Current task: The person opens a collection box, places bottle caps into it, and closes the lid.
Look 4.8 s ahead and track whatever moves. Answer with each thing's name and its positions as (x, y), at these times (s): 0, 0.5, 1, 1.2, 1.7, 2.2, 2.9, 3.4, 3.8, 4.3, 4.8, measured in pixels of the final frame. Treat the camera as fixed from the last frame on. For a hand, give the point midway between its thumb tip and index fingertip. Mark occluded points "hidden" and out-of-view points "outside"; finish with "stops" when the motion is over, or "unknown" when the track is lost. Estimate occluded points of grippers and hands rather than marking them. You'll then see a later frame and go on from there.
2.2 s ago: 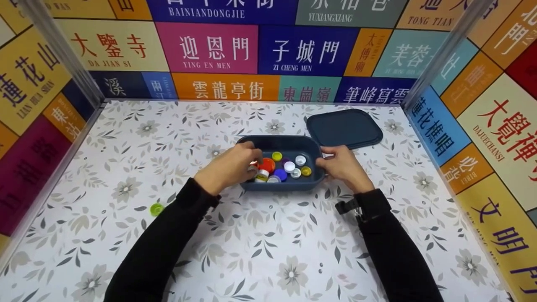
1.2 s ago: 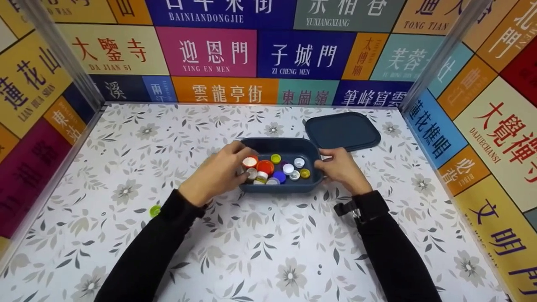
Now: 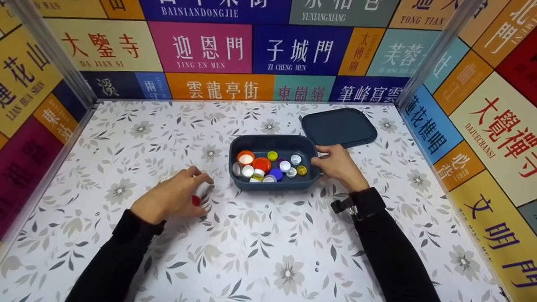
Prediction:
pinkish-red bottle cap: (196, 200) (194, 200) (195, 199) (196, 195) (210, 171) (242, 164) (269, 169) (277, 169) stops
left hand: (214, 195) (205, 199) (205, 199) (206, 194) (222, 168) (256, 163) (280, 166) (287, 167) (285, 166) (287, 162) (275, 161)

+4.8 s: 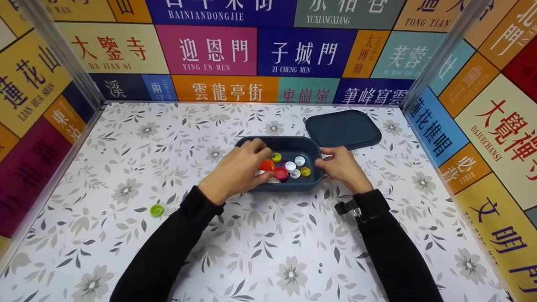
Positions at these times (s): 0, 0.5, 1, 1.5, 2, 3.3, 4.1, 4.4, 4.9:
lime green bottle cap: (157, 211) (157, 211) hidden hidden hidden (168, 201) (198, 175) (217, 164) (256, 161)
left hand: (279, 162) (255, 161) (224, 162) (193, 185) (180, 199) (178, 200) (209, 170) (228, 160) (268, 158)

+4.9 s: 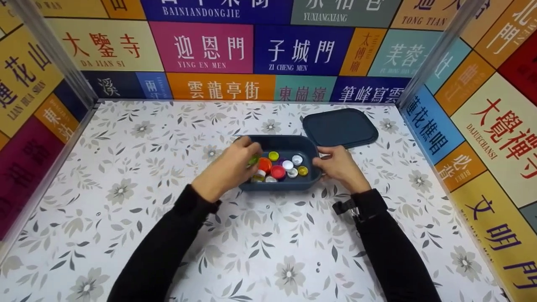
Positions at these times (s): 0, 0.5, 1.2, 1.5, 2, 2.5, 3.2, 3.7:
lime green bottle cap: (253, 160) (291, 169) (296, 182) stops
left hand: (265, 158) (296, 164) (296, 165) (294, 164) (280, 161) (255, 146) (238, 155) (238, 155)

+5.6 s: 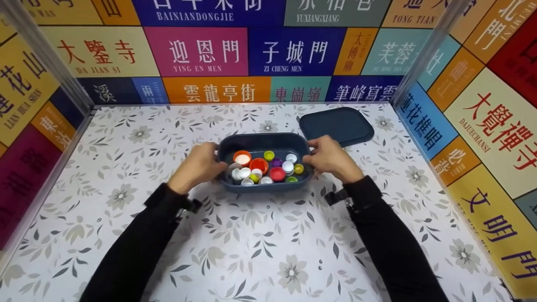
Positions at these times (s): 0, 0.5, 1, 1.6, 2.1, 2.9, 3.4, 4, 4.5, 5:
dark blue plastic box: (264, 164) (251, 167) (250, 169) (261, 170) stops
right hand: (305, 149) (298, 152) (295, 154) (305, 154) (304, 155) (308, 144) (332, 122) (354, 121) (354, 128) (360, 128)

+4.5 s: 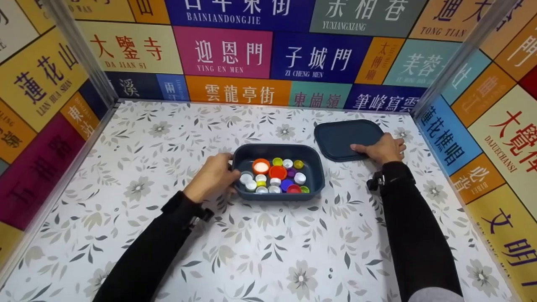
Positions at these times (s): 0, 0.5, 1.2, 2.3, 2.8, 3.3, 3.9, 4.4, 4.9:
dark blue plastic lid: (350, 140) (350, 141) (346, 135) (318, 123) (310, 129) (312, 123) (309, 138) (303, 143) (293, 143)
left hand: (242, 162) (243, 164) (243, 162) (270, 128) (275, 136) (270, 133) (265, 134) (256, 128) (251, 132)
right hand: (373, 138) (379, 138) (375, 139) (349, 125) (342, 130) (361, 116) (354, 125) (346, 136) (342, 132)

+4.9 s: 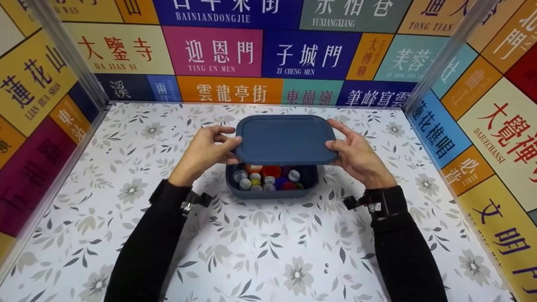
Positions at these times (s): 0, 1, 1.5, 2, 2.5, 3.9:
dark blue plastic lid: (285, 140) (274, 154) (270, 162) (272, 165) stops
left hand: (244, 130) (236, 147) (234, 155) (236, 157) (237, 159) (275, 156)
right hand: (334, 128) (317, 141) (313, 149) (313, 152) (314, 154) (286, 155)

